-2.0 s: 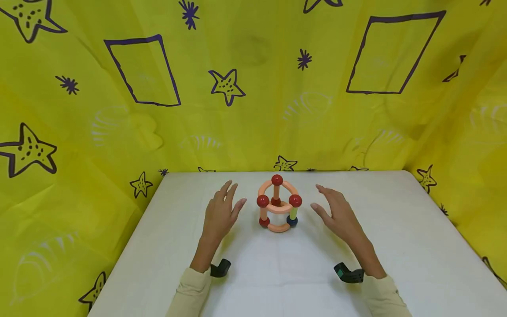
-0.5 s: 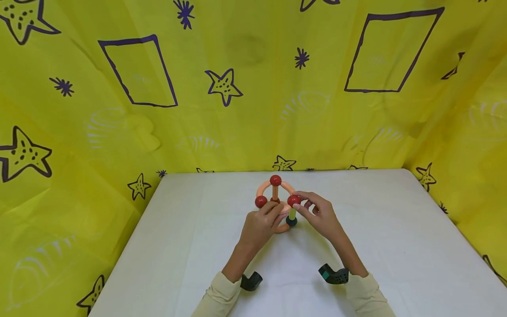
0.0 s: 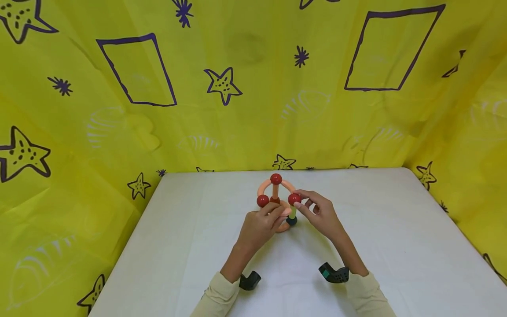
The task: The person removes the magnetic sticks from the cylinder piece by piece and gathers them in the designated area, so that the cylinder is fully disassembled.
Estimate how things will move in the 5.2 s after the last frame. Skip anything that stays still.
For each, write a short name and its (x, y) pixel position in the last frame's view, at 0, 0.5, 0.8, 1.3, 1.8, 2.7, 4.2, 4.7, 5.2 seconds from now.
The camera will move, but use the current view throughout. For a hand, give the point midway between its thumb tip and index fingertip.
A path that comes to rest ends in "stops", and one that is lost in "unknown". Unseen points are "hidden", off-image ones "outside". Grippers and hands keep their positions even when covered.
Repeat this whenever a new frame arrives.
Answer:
curved peach magnetic stick: (281, 210) (280, 212) (278, 212) (275, 213) (271, 214) (273, 215) (291, 224) stops
red magnetic ball: (263, 201) (262, 200) (263, 200) (262, 201) (262, 201) (265, 202) (281, 216) stops
straight peach magnetic stick: hidden hidden hidden hidden (263, 213) (264, 214) (278, 228) stops
left hand: (289, 216) (288, 216) (286, 219) (279, 207) (268, 200) (265, 199) (271, 205) stops
right hand: (299, 200) (298, 199) (298, 200) (298, 199) (300, 210) (292, 221) (288, 213) (287, 211) (296, 208)

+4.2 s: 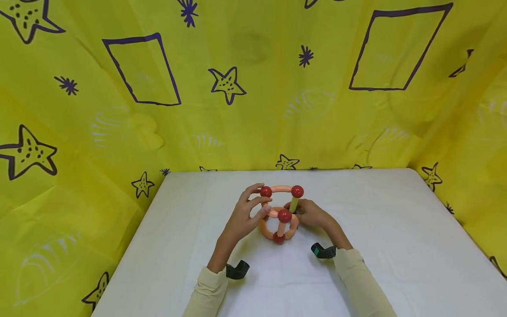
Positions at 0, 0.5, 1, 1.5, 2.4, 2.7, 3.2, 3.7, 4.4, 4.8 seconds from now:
curved peach magnetic stick: (294, 225) (294, 223) (294, 223) (294, 222) (303, 221) (303, 222) (303, 223) (303, 222) (304, 221) (321, 214)
left hand: (274, 205) (273, 208) (273, 207) (283, 212) (291, 219) stops
right hand: (291, 213) (290, 212) (300, 208) (306, 214) (302, 219) (300, 219) (296, 219) (297, 219) (300, 218) (320, 210)

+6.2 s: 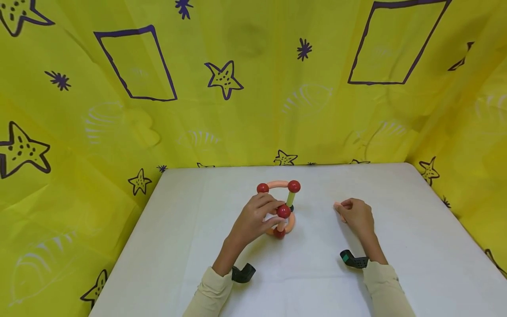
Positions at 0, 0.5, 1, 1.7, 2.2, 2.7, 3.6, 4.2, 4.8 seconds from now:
red magnetic ball: (284, 211) (284, 211) (284, 211) (283, 211) (284, 211) (284, 211) (293, 206) stops
straight peach magnetic stick: (281, 225) (281, 226) (281, 226) (281, 225) (281, 224) (281, 224) (290, 221) stops
left hand: (288, 214) (289, 214) (288, 215) (285, 214) (277, 214) (279, 213) (283, 217) (286, 219) (289, 219)
right hand: (342, 206) (341, 207) (336, 208) (323, 204) (284, 221) (280, 219) (289, 234) (299, 207) (297, 206)

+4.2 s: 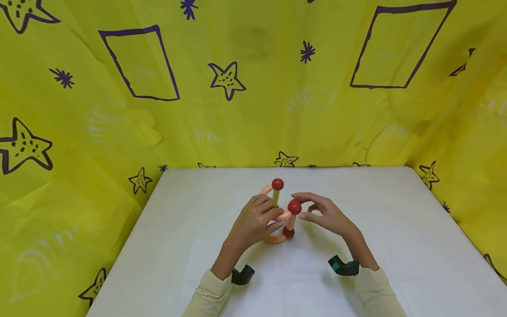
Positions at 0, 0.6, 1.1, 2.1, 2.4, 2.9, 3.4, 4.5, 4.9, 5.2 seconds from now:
left hand: (287, 220) (290, 220) (287, 222) (281, 222) (280, 221) (283, 220) (299, 237) (297, 224) stops

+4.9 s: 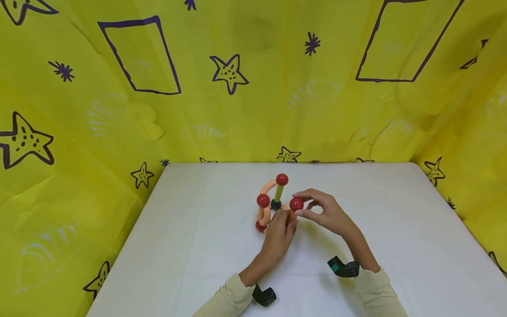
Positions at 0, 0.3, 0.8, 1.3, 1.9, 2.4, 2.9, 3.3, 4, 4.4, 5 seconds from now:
red magnetic ball: (296, 204) (297, 205) (297, 205) (299, 196) (305, 182) (299, 175) stops
right hand: (300, 206) (300, 207) (299, 207) (303, 199) (308, 182) (304, 176) (302, 172) (303, 171) (306, 172) (308, 172) (314, 164)

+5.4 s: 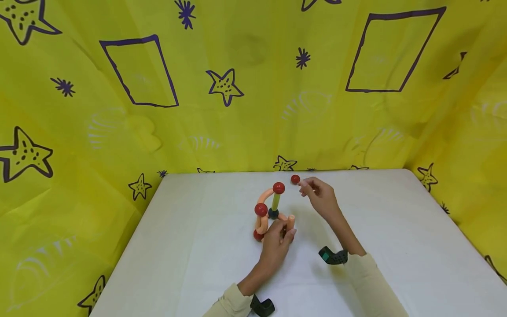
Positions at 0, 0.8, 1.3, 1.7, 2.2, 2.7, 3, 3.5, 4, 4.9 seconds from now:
straight peach magnetic stick: (291, 223) (292, 225) (299, 228) (299, 227) (301, 228) (302, 227) (302, 227) (308, 214) (318, 205) (361, 207)
left hand: (299, 230) (294, 239) stops
right hand: (304, 185) (295, 227) (297, 233) (296, 235) (299, 235) (301, 233) (301, 232) (305, 222) (317, 211) (367, 210)

